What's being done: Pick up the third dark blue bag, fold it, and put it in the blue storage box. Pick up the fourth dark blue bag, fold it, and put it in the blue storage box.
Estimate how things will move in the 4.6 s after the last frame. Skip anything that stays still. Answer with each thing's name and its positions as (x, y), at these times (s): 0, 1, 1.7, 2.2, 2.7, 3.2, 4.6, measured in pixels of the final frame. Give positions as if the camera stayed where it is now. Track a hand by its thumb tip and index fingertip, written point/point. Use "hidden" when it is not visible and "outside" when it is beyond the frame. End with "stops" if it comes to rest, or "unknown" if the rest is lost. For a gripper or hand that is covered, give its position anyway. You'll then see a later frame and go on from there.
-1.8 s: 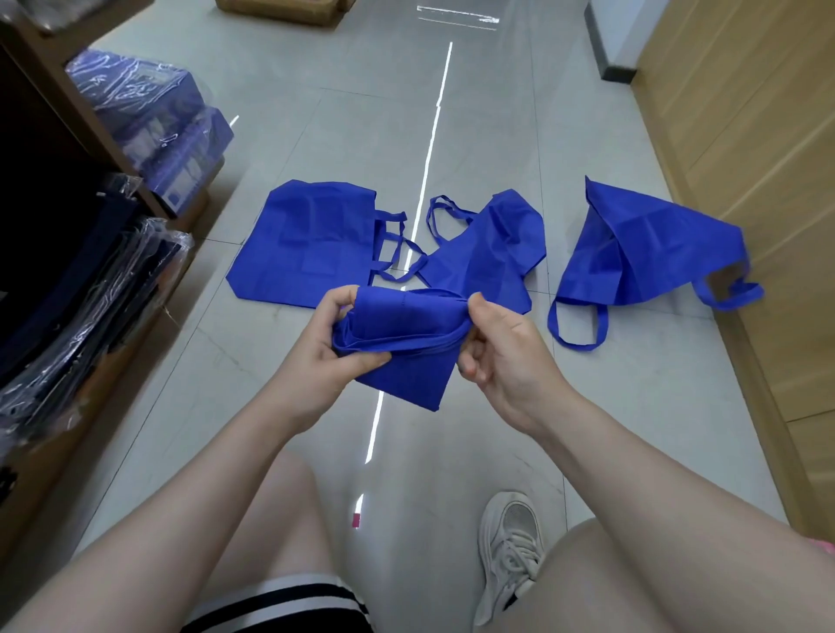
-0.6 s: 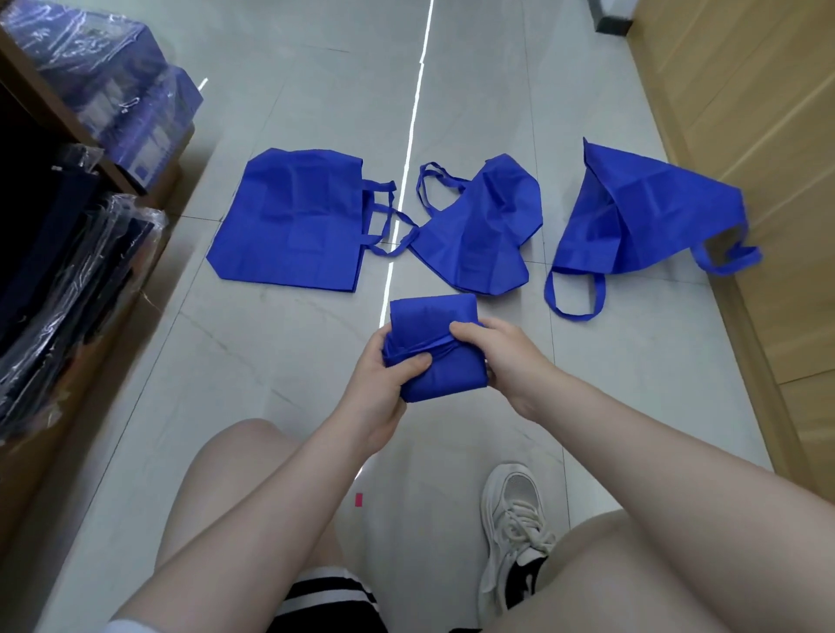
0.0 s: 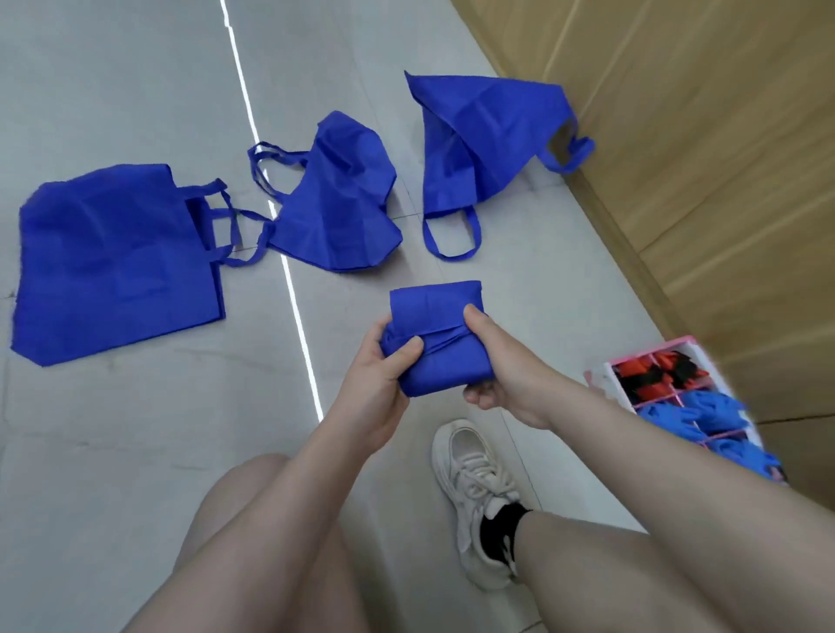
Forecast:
dark blue fabric tote bag: (437, 337) (809, 547) (810, 584) (804, 582) (783, 577) (802, 587) hidden
left hand: (426, 339)/(418, 313) (808, 535)/(803, 509) (732, 565)/(719, 536) (734, 562)/(717, 533) (725, 562)/(712, 534) (727, 565)/(716, 531) (370, 272)/(390, 243)
right hand: (459, 311)/(451, 345) outside outside outside (796, 594)/(781, 552) outside/(813, 622) (419, 287)/(412, 284)

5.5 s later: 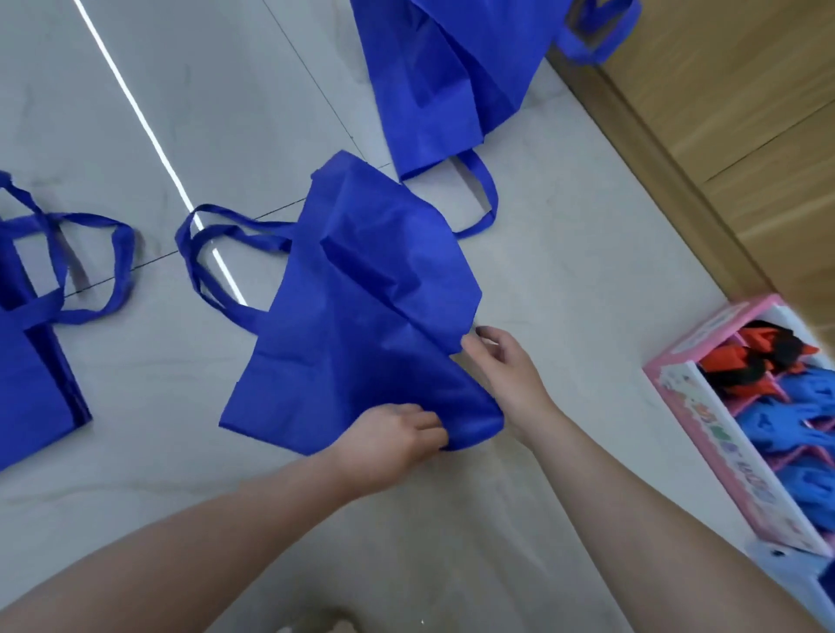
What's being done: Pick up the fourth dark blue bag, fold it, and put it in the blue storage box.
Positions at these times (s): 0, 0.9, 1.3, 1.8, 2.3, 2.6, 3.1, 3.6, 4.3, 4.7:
dark blue fabric tote bag: (365, 313) (459, 344) (440, 373) (432, 360) (447, 363) (443, 357) (443, 359) (438, 356) (452, 381) (460, 396)
left hand: (431, 445)/(426, 448) (315, 420)/(344, 398) (439, 451)/(444, 387) (395, 460)/(435, 396) (488, 459)/(451, 385) (480, 469)/(449, 378) (449, 468)/(449, 380) (446, 509)/(443, 411) (446, 508)/(425, 427) (402, 530)/(418, 437)
right hand: (463, 334)/(469, 331) (594, 391)/(597, 403) (521, 475)/(537, 445) (489, 459)/(489, 464) (569, 398)/(591, 375) (571, 383)/(572, 371) (590, 420)/(598, 405) (493, 458)/(497, 407) (449, 541)/(460, 450) (523, 526)/(506, 498)

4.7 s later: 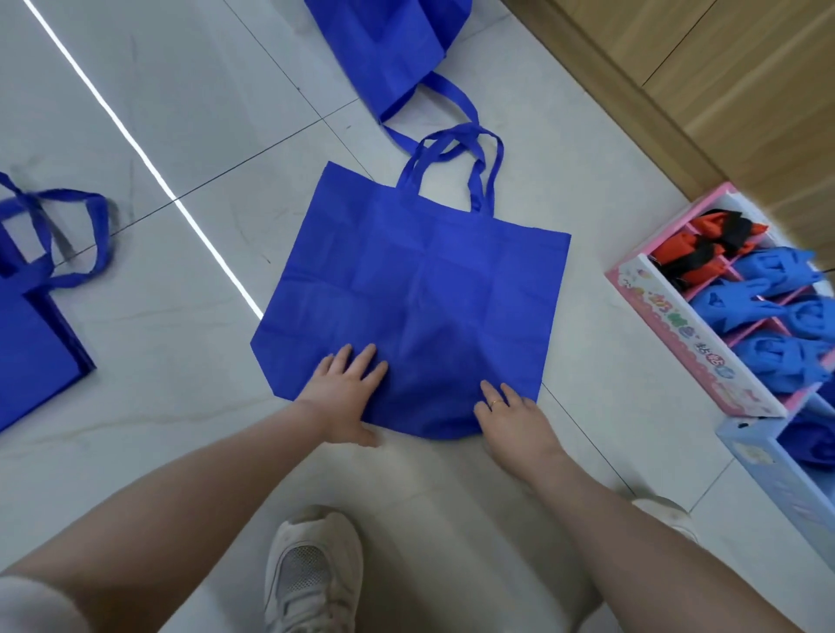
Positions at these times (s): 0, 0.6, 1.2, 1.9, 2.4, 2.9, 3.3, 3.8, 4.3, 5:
dark blue fabric tote bag: (417, 307) (442, 323) (449, 321) (459, 314) (447, 316) (442, 340) (436, 325) (433, 312) (426, 323) (441, 325)
left hand: (381, 434)/(390, 356) (398, 317)/(387, 298) (346, 294)/(320, 250) (417, 341)/(399, 285) (419, 347)/(406, 286) (374, 404)/(359, 333) (342, 376)/(349, 341) (310, 305)/(304, 316) (405, 347)/(393, 316) (451, 345)/(419, 303)
right hand: (493, 422)/(480, 404) (550, 321)/(549, 336) (567, 297)/(564, 305) (410, 331)/(411, 283) (511, 349)/(533, 308) (444, 395)/(423, 352) (457, 361)/(448, 355) (444, 288)/(460, 287) (441, 301)/(455, 295) (517, 324)/(533, 321)

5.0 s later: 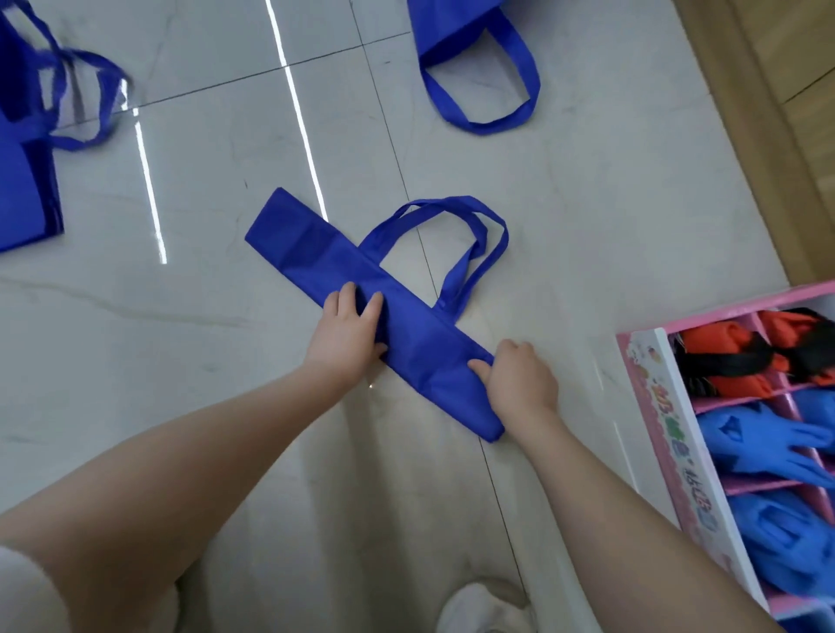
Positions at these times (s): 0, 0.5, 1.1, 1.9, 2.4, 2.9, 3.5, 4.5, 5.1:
dark blue fabric tote bag: (391, 317) (383, 317) (369, 302) (383, 311) (388, 312) (387, 343) (396, 345) (389, 326) (411, 321)
left hand: (392, 343)/(377, 284) (407, 380)/(383, 292) (390, 361)/(369, 344) (387, 368)/(364, 286) (390, 362)/(366, 285) (389, 357)/(317, 271) (388, 366)/(380, 305) (385, 319)/(367, 287) (405, 312)/(406, 263)
right hand: (478, 350)/(504, 353) (437, 383)/(421, 394) (409, 351)/(440, 376) (379, 275)/(376, 239) (382, 235)/(375, 188) (423, 326)/(406, 317) (420, 442)/(414, 396) (402, 311)/(419, 273) (405, 341)/(441, 307)

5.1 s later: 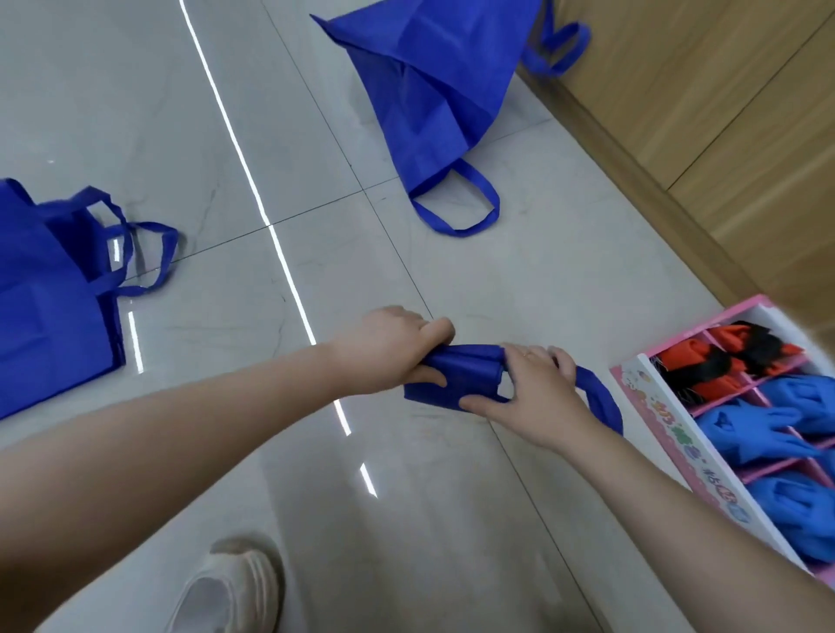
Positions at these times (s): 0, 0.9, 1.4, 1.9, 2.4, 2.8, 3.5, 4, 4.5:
dark blue fabric tote bag: (457, 375) (382, 378) (388, 409) (355, 398) (411, 373) (441, 369) (471, 384) (482, 361) (467, 349)
left hand: (455, 366)/(445, 331) (390, 381)/(416, 330) (402, 424)/(408, 374) (371, 373)/(395, 309) (402, 339)/(423, 316) (432, 355)/(443, 308) (452, 388)/(461, 349) (453, 362)/(461, 326) (437, 346)/(444, 313)
right hand: (455, 391)/(475, 361) (478, 414)/(470, 419) (462, 386)/(462, 390) (409, 369)/(387, 404) (455, 368)/(457, 301) (462, 374)/(464, 328) (473, 379)/(466, 348) (520, 375)/(505, 348) (520, 345)/(510, 328)

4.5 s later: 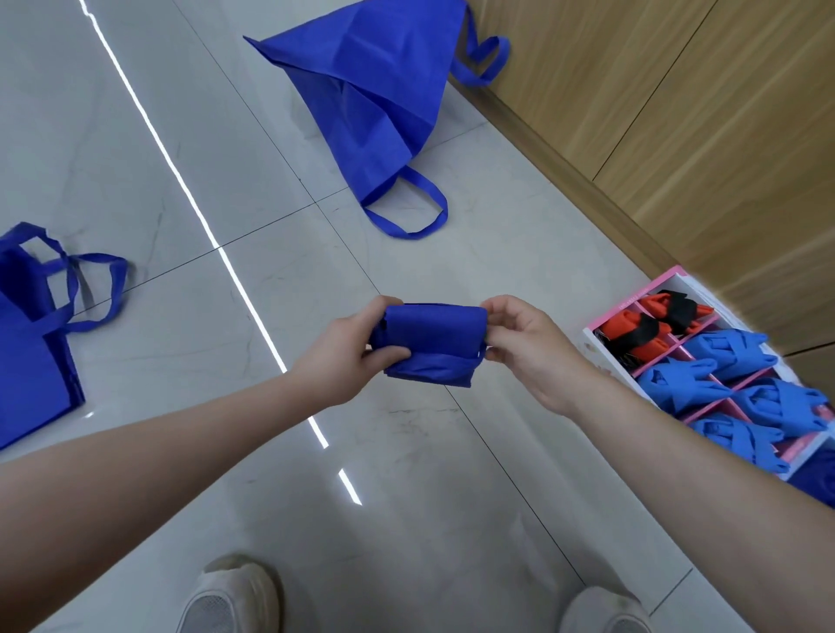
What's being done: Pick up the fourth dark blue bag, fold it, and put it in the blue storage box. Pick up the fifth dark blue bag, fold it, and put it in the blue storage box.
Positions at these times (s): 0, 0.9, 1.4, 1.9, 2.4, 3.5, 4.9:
dark blue fabric tote bag: (432, 342) (482, 376) (817, 477) outside outside outside hidden
left hand: (405, 342)/(407, 312) (462, 380)/(470, 355) (783, 454)/(767, 438) (760, 607)/(807, 603) (768, 600)/(834, 607) (743, 564)/(804, 590) (92, 413)/(69, 376)
right hand: (479, 333)/(467, 318) (516, 359)/(533, 315) outside outside outside (829, 625)/(825, 558) (186, 361)/(201, 374)

